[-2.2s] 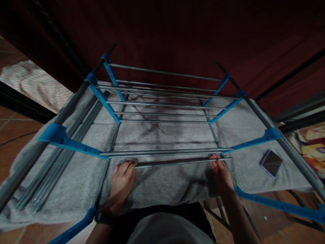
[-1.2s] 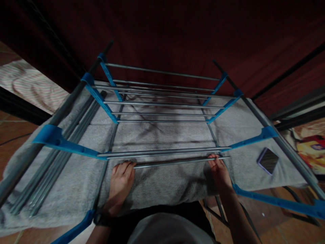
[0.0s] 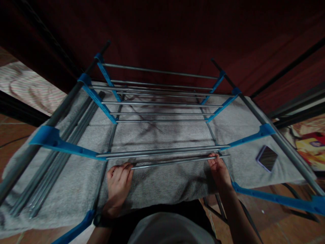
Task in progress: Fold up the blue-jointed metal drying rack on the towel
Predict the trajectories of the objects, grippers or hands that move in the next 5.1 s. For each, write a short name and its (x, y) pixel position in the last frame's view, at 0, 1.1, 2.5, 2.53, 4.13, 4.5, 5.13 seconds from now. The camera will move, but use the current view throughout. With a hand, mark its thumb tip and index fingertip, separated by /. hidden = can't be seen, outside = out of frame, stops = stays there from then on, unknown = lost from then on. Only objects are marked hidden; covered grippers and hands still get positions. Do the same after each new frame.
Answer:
gray metal rod: (170, 162) (170, 161) (172, 162) (172, 161) (177, 160) (177, 162) (172, 163)
left hand: (132, 169)/(134, 167) (133, 168)/(135, 164) (131, 169)/(139, 163) (131, 169)/(139, 163) unknown
right hand: (217, 156)/(216, 155) (215, 156)/(215, 155) (217, 156)/(216, 155) (217, 156)/(216, 155) (224, 158)/(218, 157) (225, 159)/(219, 158) (223, 159)/(218, 160)

